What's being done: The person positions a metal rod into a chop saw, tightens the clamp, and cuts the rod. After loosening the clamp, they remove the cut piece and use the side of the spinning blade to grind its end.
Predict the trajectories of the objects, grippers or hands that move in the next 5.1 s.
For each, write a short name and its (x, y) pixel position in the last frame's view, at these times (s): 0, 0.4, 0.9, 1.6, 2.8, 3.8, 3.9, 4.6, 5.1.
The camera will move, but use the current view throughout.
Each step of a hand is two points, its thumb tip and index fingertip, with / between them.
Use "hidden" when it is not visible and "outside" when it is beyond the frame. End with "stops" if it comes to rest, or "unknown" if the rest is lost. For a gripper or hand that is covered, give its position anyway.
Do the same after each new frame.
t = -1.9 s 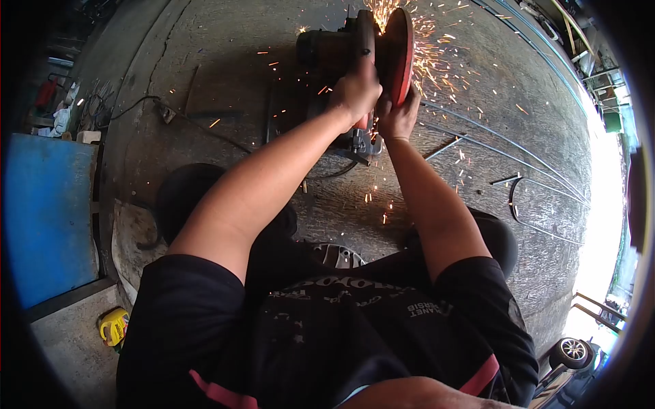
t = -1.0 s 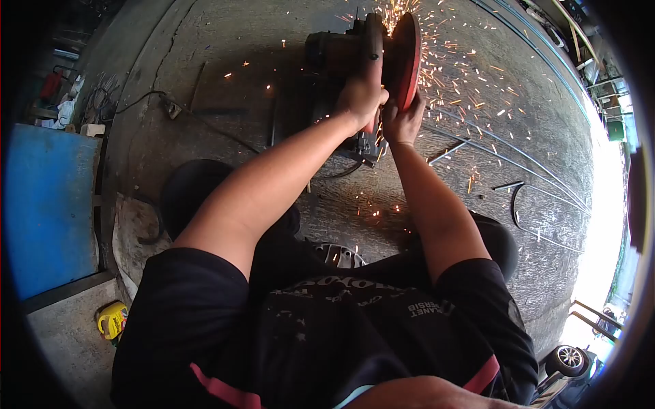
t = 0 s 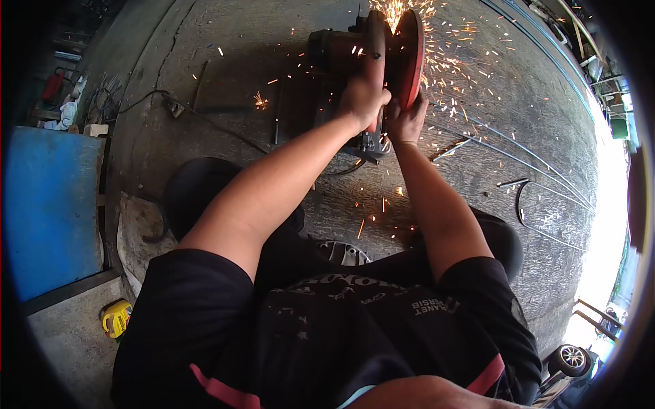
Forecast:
red chop saw head with handle and blade: (387, 59) (386, 61) (383, 66) (391, 46) hidden (392, 1) (391, 1) (395, 25) (395, 25)
left hand: (385, 97)/(380, 96) (384, 98)/(379, 98) (380, 112)/(378, 109) (395, 71)/(391, 79) unknown
right hand: (396, 99)/(419, 87) (395, 100)/(419, 88) (391, 110)/(413, 98) (402, 81)/(423, 70) unknown

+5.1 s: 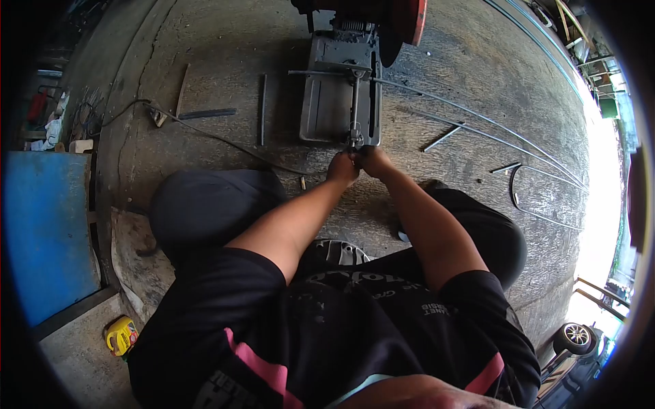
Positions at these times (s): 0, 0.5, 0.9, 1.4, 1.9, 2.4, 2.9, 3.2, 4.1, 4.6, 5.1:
left hand: (355, 162)/(348, 158) (349, 146)/(350, 157) (351, 166)/(334, 146) (347, 177)/(336, 146) (351, 197)/(352, 193) (338, 182)/(342, 159) (348, 184)/(348, 149) (348, 191)/(343, 167) (326, 204)/(326, 198) (342, 193)/(339, 188) (354, 189)/(372, 170)
right hand: (353, 156)/(358, 158) (371, 156)/(372, 159) (369, 156)/(366, 156) (368, 156)/(365, 158) (390, 162)/(384, 169) (385, 166)/(387, 175) (381, 171)/(386, 179) (376, 178)/(384, 182) (378, 178)/(383, 182) (386, 182)/(384, 179) (384, 183)/(383, 181)

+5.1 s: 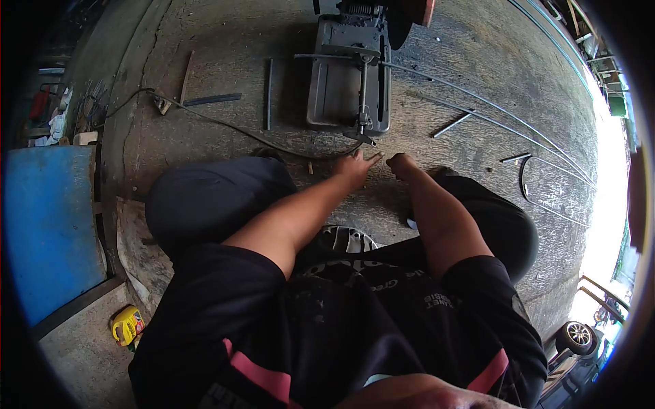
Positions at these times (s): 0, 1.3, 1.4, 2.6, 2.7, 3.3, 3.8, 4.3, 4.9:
left hand: (363, 174)/(381, 154) (354, 163)/(360, 134) (351, 177)/(351, 159) (351, 168)/(356, 132) (351, 168)/(354, 131) (363, 185)/(372, 169) (349, 167)/(346, 134) (344, 177)/(335, 181) (307, 61)/(306, 74)
right hand: (393, 169)/(392, 167) (382, 164)/(390, 167) (382, 165)/(391, 167) (381, 164)/(389, 165) (387, 167)/(389, 164) (389, 170)/(387, 164) (373, 175)/(380, 181) (340, 169)/(350, 173) (320, 64)/(318, 67)

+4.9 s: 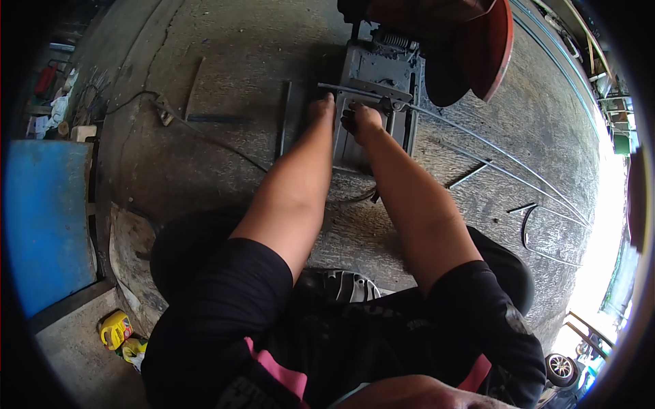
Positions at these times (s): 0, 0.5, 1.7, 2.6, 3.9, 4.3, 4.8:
red chop saw head with handle and blade: (445, 20) (445, 20) (445, 20) (445, 20) (445, 20) (445, 20) (466, 28)
short steel rod piece: (360, 93) (350, 93) (312, 35) (494, 112) (515, 178) (532, 171) (543, 167)
left hand: (331, 93)/(328, 106) (321, 84)/(324, 90) outside (519, 102)/(534, 75) (565, 203)/(575, 188) (562, 91)/(561, 90) outside
right hand: (348, 103)/(345, 105) (354, 96)/(350, 98) (321, 102)/(331, 89) (457, 201)/(440, 178) (443, 233)/(447, 193) (519, 196)/(507, 180) (537, 181)/(533, 169)

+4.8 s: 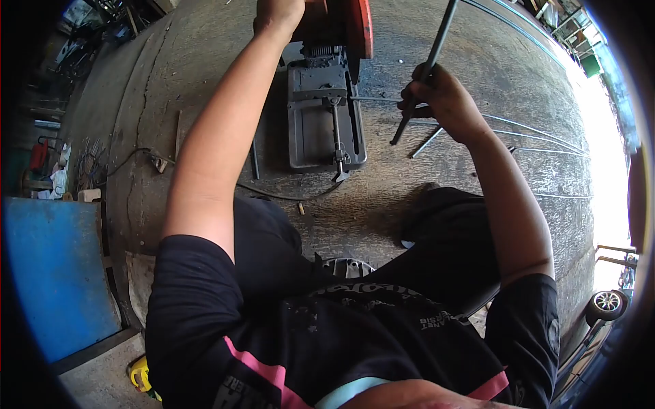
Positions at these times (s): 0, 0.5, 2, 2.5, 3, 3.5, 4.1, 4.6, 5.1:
red chop saw head with handle and blade: (333, 16) (333, 20) (342, 33) (332, 24) (326, 43) stops
short steel rod piece: (425, 74) (413, 87) (394, 108) (390, 127) (378, 147) (376, 142) (375, 140) stops
left hand: outside outside outside outside (331, 18)/(328, 19) (335, 18)/(329, 18) (329, 19)/(325, 18) stops
right hand: (414, 83)/(412, 79) (403, 100)/(402, 97) (393, 98)/(385, 107) (398, 118)/(387, 132) (382, 137)/(375, 153) (377, 133)/(372, 149) (377, 133)/(369, 140) stops

